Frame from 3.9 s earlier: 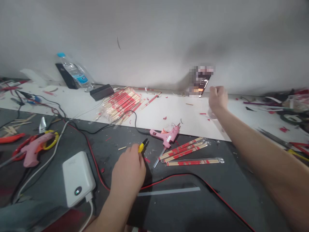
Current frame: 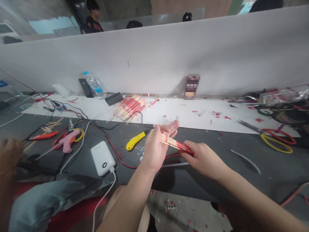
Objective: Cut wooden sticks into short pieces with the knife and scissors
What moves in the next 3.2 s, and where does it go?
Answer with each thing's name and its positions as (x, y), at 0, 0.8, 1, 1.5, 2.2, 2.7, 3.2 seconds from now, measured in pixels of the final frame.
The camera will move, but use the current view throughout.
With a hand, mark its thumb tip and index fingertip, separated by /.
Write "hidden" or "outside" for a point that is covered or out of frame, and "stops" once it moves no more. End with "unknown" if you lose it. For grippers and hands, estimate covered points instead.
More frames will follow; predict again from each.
bundle of wooden chopsticks: (169, 141) (164, 143) (170, 138) (204, 146) (200, 133) (200, 132) (200, 130)
red and clear chopstick wrappers: (182, 148) (236, 119) hidden hidden hidden hidden hidden
left hand: (160, 123)/(172, 131) (137, 125)/(139, 135) (140, 125)/(147, 133) (186, 145)/(193, 143) (200, 143)/(204, 137) (199, 139)/(203, 137) (200, 137)/(201, 140)
right hand: (183, 153)/(190, 157) (232, 124)/(234, 126) (244, 102)/(253, 93) (211, 123)/(204, 134) (194, 131)/(182, 134) (196, 132)/(183, 136) (194, 136)/(186, 131)

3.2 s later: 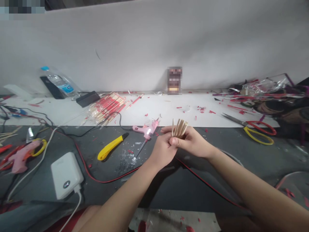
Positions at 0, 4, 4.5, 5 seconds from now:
bundle of wooden chopsticks: (179, 131) (158, 161) (159, 165) (149, 163)
left hand: (180, 139)/(182, 143) (166, 148)/(168, 151) (170, 157)/(172, 158) (157, 152)/(162, 157)
right hand: (170, 141)/(163, 134) (265, 179)/(264, 177) (180, 164)/(174, 153) (197, 134)/(196, 139)

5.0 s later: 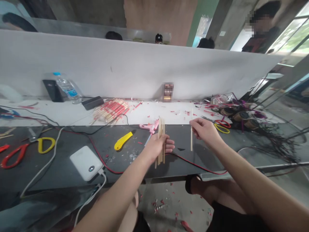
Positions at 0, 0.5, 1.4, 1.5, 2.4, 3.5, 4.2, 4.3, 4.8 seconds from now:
bundle of wooden chopsticks: (161, 142) (165, 136) (165, 141) (165, 141) (168, 142) (168, 143) (173, 134) (174, 134) (163, 132)
single wooden chopstick: (192, 137) (188, 142) (188, 141) (188, 141) (193, 143) (192, 142) (189, 133) (189, 133) (192, 139)
single wooden chopstick: hidden (169, 141) (166, 141) (167, 142) (169, 144) (169, 146) (172, 151) stops
red and black power cable: (178, 156) (178, 156) (172, 186) (176, 186) (190, 185) stops
left hand: (166, 135)/(169, 138) (172, 137)/(168, 134) (167, 140)/(164, 145) (167, 141)/(164, 144) (168, 143)/(166, 146) (168, 144)/(167, 147) (176, 126)/(178, 133) (178, 129)/(180, 136) (171, 130)/(168, 135)
right hand: (189, 122)/(188, 126) (185, 138)/(187, 136) (179, 190)/(182, 188) (178, 175)/(186, 176) (193, 142)/(196, 145) (191, 141)/(196, 145) (177, 142)/(174, 149) (176, 143)/(175, 152) (189, 137)/(196, 143)

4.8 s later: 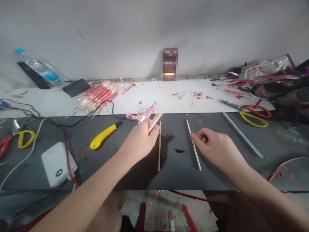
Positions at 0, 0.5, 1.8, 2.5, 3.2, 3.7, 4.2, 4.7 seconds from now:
bundle of wooden chopsticks: (147, 131) (160, 139) (166, 159) (188, 145) (183, 140) (183, 139) (182, 135) (153, 118)
left hand: (161, 128)/(156, 134) (162, 140)/(159, 146) (176, 133)/(189, 144) (212, 153)/(219, 150) (198, 151)/(202, 137) (202, 146)/(206, 134) (195, 136)/(202, 137) (156, 107)/(162, 111)
right hand: (190, 137)/(200, 147) (194, 141)/(198, 147) (166, 161)/(160, 179) (180, 155)/(171, 151) (175, 157)/(169, 165) (173, 155)/(164, 148) unknown

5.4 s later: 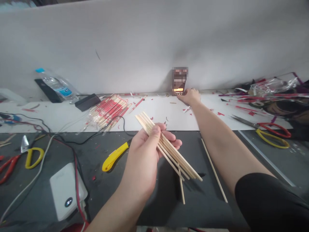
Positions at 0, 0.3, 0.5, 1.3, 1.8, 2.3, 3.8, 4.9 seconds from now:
bundle of wooden chopsticks: (168, 148) (166, 147) (167, 149) (197, 193) (199, 192) (199, 194) (162, 178) (163, 178)
single wooden chopstick: (181, 180) (181, 180) (181, 180) (181, 180) (181, 180) (181, 180) (181, 180) (186, 170)
single wooden chopstick: hidden hidden hidden hidden hidden hidden (199, 171) (208, 174)
left hand: (161, 126)/(163, 129) (161, 125)/(164, 128) (162, 126)/(165, 129) (203, 166)/(202, 166) (197, 162)/(202, 167) (202, 161)/(200, 162) (181, 169)/(176, 180) (186, 172)/(186, 172)
right hand: (182, 95)/(186, 91) (182, 95)/(185, 91) (183, 94)/(185, 92) (203, 195)/(198, 222) (199, 212)/outside (198, 193)/(192, 212) (213, 170)/(206, 169) (215, 173)/(209, 167)

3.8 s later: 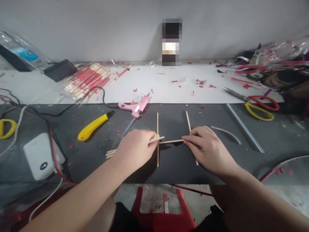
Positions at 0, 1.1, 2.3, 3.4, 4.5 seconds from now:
bundle of wooden chopsticks: (135, 146) (137, 147) (139, 145) (161, 181) (166, 160)
single wooden chopstick: (158, 139) (159, 140) (159, 140) hidden (155, 168)
single wooden chopstick: (175, 141) (182, 143) (216, 131) (226, 147) (226, 147)
left hand: (156, 139)/(148, 149) (161, 142)/(162, 142) (158, 137)/(155, 142) (167, 125)/(177, 118) (174, 128)/(169, 104)
right hand: (188, 140)/(182, 140) (190, 142)/(186, 137) (199, 134)/(207, 137) (159, 171)/(149, 201) (164, 168)/(154, 176)

